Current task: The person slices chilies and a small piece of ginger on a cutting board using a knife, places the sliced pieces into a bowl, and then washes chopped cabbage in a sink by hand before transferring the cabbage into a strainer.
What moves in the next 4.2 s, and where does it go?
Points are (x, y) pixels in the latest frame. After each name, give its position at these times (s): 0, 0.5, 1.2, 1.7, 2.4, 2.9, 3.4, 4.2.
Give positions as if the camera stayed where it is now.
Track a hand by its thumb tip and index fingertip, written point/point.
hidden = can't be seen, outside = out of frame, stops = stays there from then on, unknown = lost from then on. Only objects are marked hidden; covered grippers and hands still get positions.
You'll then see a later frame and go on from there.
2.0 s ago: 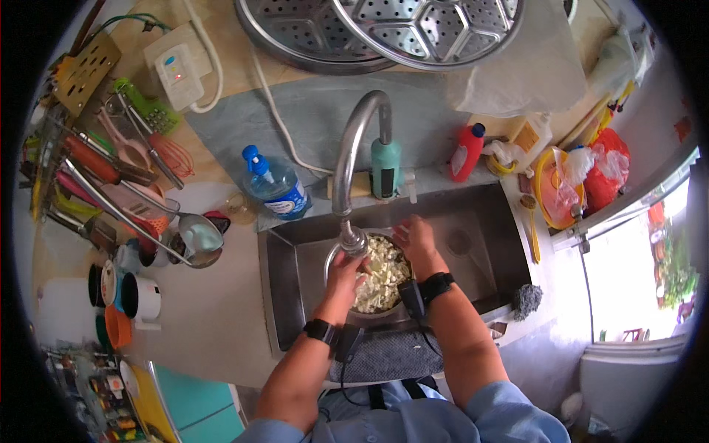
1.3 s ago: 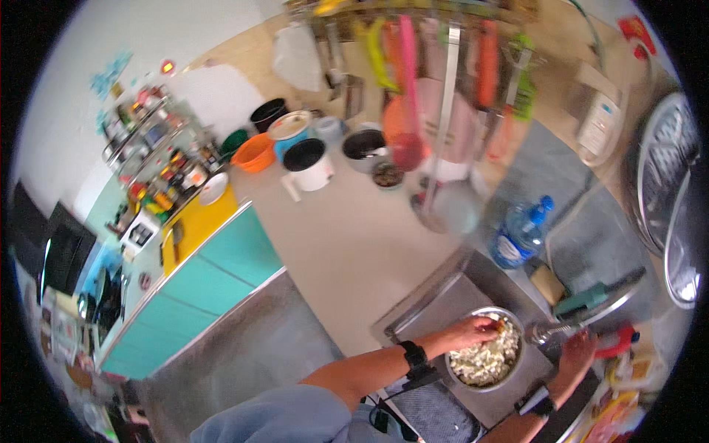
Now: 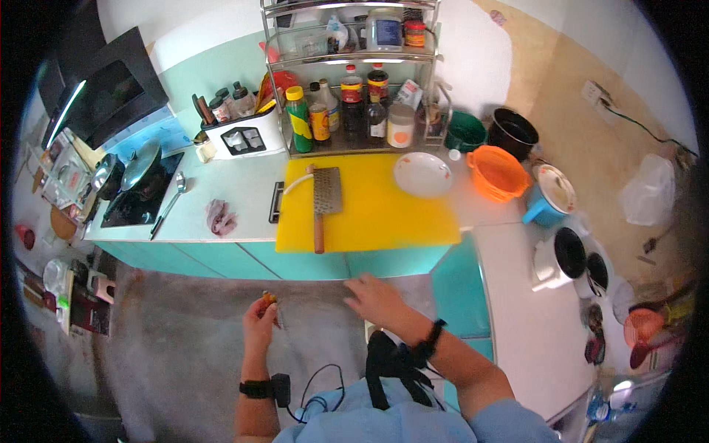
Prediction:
cleaver with hammered blade and wooden handle: (326, 197) (334, 191) (377, 181) (242, 168) (267, 174) (319, 209) (379, 185) (388, 211)
crumpled mauve cloth: (220, 217) (220, 217) (216, 208) (242, 219) (245, 222) (223, 202) stops
dark red chili pepper: (269, 299) (265, 220) (319, 200) stops
green and orange chili pepper: (269, 297) (263, 220) (306, 189) stops
left hand: (272, 304)/(271, 300) (270, 232)/(267, 229) (235, 225)/(226, 204) (238, 207)/(249, 206) (237, 209)/(249, 199) (202, 207)/(213, 198) (239, 207)/(242, 203) (316, 173)/(307, 174)
right hand: (348, 303)/(352, 285) (335, 240)/(339, 229) (397, 243)/(406, 243) (291, 222)/(293, 202) (325, 226)/(328, 211) (363, 243)/(374, 242) (401, 238)/(407, 242) (411, 261)/(416, 250)

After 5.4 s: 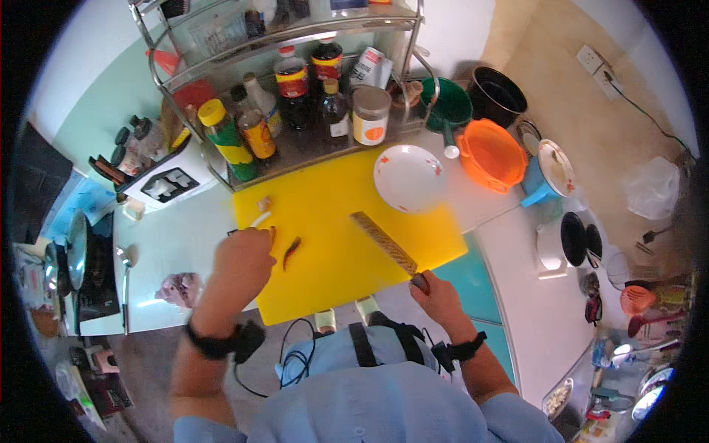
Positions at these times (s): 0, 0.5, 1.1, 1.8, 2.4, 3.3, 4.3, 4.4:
cleaver with hammered blade and wooden handle: (388, 247) (363, 242) (340, 263) (342, 257) (330, 244) (333, 253) stops
dark red chili pepper: (291, 251) (322, 255) (321, 252) (334, 260) (319, 239) hidden (330, 249) (329, 249)
left hand: (272, 260)/(261, 254) (318, 247)/(313, 252) (324, 255)/(319, 255) (323, 253)/(320, 254) (318, 242)/(317, 247) (324, 243)/(319, 241) stops
right hand: (413, 288)/(423, 282) (388, 289)/(395, 281) (377, 296)/(386, 285) (374, 287)/(385, 280) (361, 275)/(370, 269) (370, 285)/(377, 276) stops

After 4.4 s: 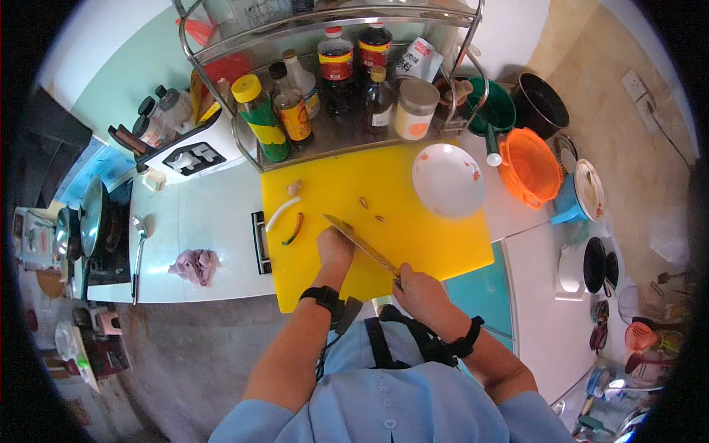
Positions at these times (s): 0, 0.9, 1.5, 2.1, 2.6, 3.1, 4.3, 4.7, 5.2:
cleaver with hammered blade and wooden handle: (366, 247) (371, 258) (379, 245) (374, 257) (380, 228) (373, 243) (348, 237) (360, 250) (362, 243)
dark red chili pepper: (355, 240) (353, 239) (352, 237) (354, 239) (373, 216) stops
green and orange chili pepper: (296, 230) (296, 230) (296, 230) (296, 230) (296, 230) (317, 227) (347, 241) stops
left hand: (351, 234)/(347, 234) (351, 237)/(348, 245) (343, 238)/(345, 246) (351, 238)/(346, 250) (345, 237)/(342, 243) (321, 225)/(315, 235) (345, 239)/(338, 241) stops
right hand: (395, 284)/(407, 277) (394, 286)/(403, 281) (403, 284)/(415, 279) (405, 289)/(415, 282) (401, 271)/(412, 267) (396, 283)/(404, 280) (377, 269)/(386, 262) (390, 288)/(402, 280) (392, 281)/(403, 273)

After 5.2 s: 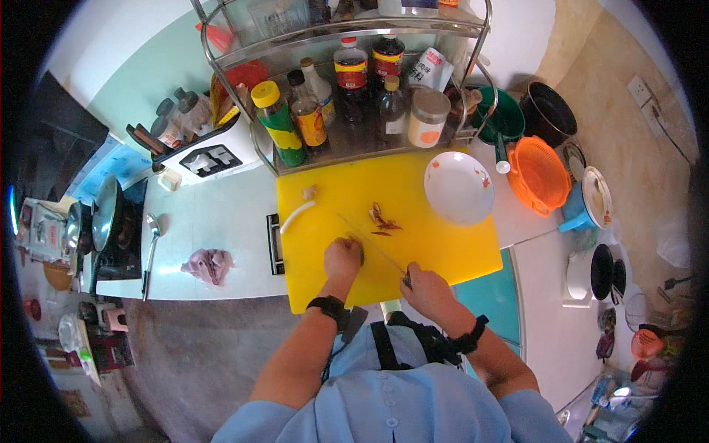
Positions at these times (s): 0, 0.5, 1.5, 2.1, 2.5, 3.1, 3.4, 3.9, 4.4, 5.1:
cleaver with hammered blade and wooden handle: (374, 247) (363, 254) (377, 265) (366, 247) (379, 264) (358, 249) (378, 247) (393, 229) (433, 231) (399, 237)
green and orange chili pepper: (359, 249) (354, 242) (361, 253) (362, 253) (362, 255) (360, 255) (361, 248) (381, 215) (380, 215) (374, 213)
left hand: (357, 244)/(350, 246) (354, 238)/(347, 245) (364, 250)/(356, 253) (360, 252)/(355, 256) (358, 250)/(353, 258) (363, 256)/(357, 259) (342, 247)/(339, 244) (323, 261)/(322, 258) (379, 244)/(363, 211) (374, 231)/(368, 202)
right hand: (402, 284)/(413, 277) (394, 293)/(403, 286) (404, 302)/(417, 294) (388, 276)/(399, 270) (404, 300)/(415, 295) (385, 284)/(394, 278) (407, 286)/(416, 279) (421, 262)/(429, 257) (444, 270)/(447, 272) (407, 275)/(409, 277)

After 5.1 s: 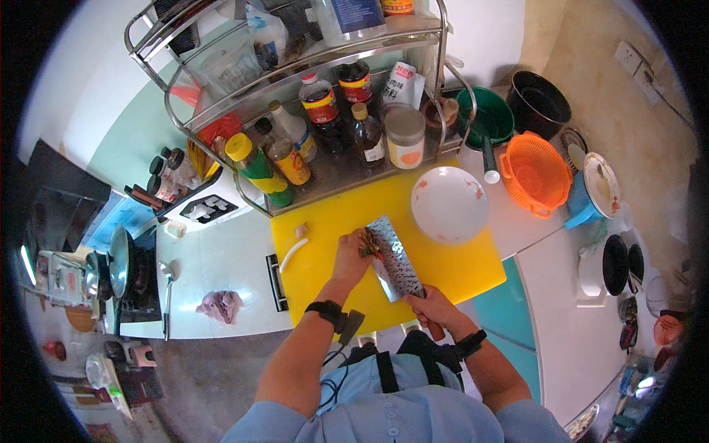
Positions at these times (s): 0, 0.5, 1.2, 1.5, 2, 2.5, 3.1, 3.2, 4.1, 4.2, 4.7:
cleaver with hammered blade and wooden handle: (394, 262) (447, 230) (410, 258) (384, 273) (372, 275) (399, 261) (391, 280) (385, 280) (376, 273) (379, 275) (374, 264)
dark red chili pepper: (369, 244) (426, 209) (424, 217) stops
green and orange chili pepper: (367, 243) (425, 208) (424, 219) stops
white scallion stalk: (292, 253) (292, 253) (297, 248) (345, 266) (350, 262) (360, 262) stops
left hand: (371, 259)/(361, 230) (426, 221)/(421, 196) (291, 264)/(285, 252) (343, 274)/(335, 264) (346, 273)/(342, 271) (362, 266)/(358, 262) (360, 273)/(361, 267) (361, 272)/(362, 266) (361, 272)/(361, 267) (361, 272)/(360, 268) (358, 278)/(361, 270)
right hand: (406, 299)/(409, 300) (458, 275)/(467, 277) (436, 300)/(446, 294) (415, 312)/(424, 304) (400, 308)/(410, 300) (422, 301)/(434, 297) (418, 312)/(429, 305) (417, 315)/(428, 307) (399, 302)/(409, 293) (404, 306)/(413, 297) (399, 298)/(409, 289)

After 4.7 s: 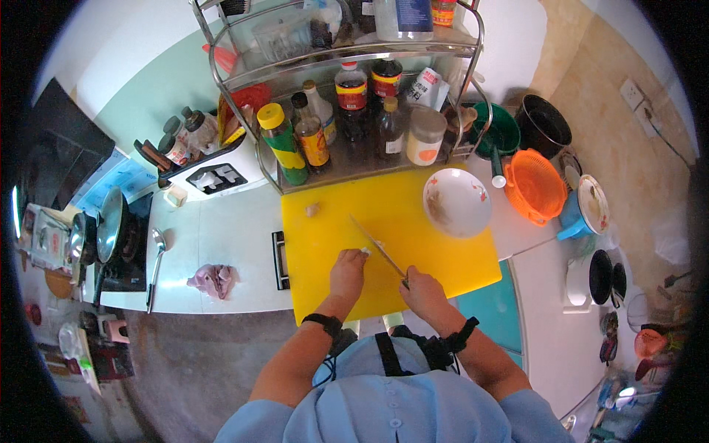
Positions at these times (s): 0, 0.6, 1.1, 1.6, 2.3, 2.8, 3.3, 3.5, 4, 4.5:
cleaver with hammered blade and wooden handle: (381, 250) (376, 245) (373, 250) (365, 254) (361, 253) (359, 241) (418, 259) (420, 267) (381, 266) (462, 216)
white scallion stalk: (368, 250) (367, 251) (362, 253) (362, 253) (370, 249) (383, 246) (383, 246) (386, 250) (373, 242) (459, 197)
left hand: (362, 264)/(366, 257) (363, 261)/(362, 257) (360, 265)/(361, 260) (358, 265)/(360, 260) (356, 266)/(358, 261) (324, 233)/(359, 228) (357, 241)/(360, 235) (386, 263)/(379, 239) (375, 249)/(363, 234) (455, 199)/(451, 194)
right hand: (403, 286)/(412, 279) (398, 282)/(407, 275) (394, 283)/(403, 276) (389, 285)/(399, 278) (386, 285)/(395, 278) (386, 287)/(390, 281) (426, 299)/(429, 296) (426, 307)/(430, 305) (386, 308)/(390, 308) (457, 266)/(461, 269)

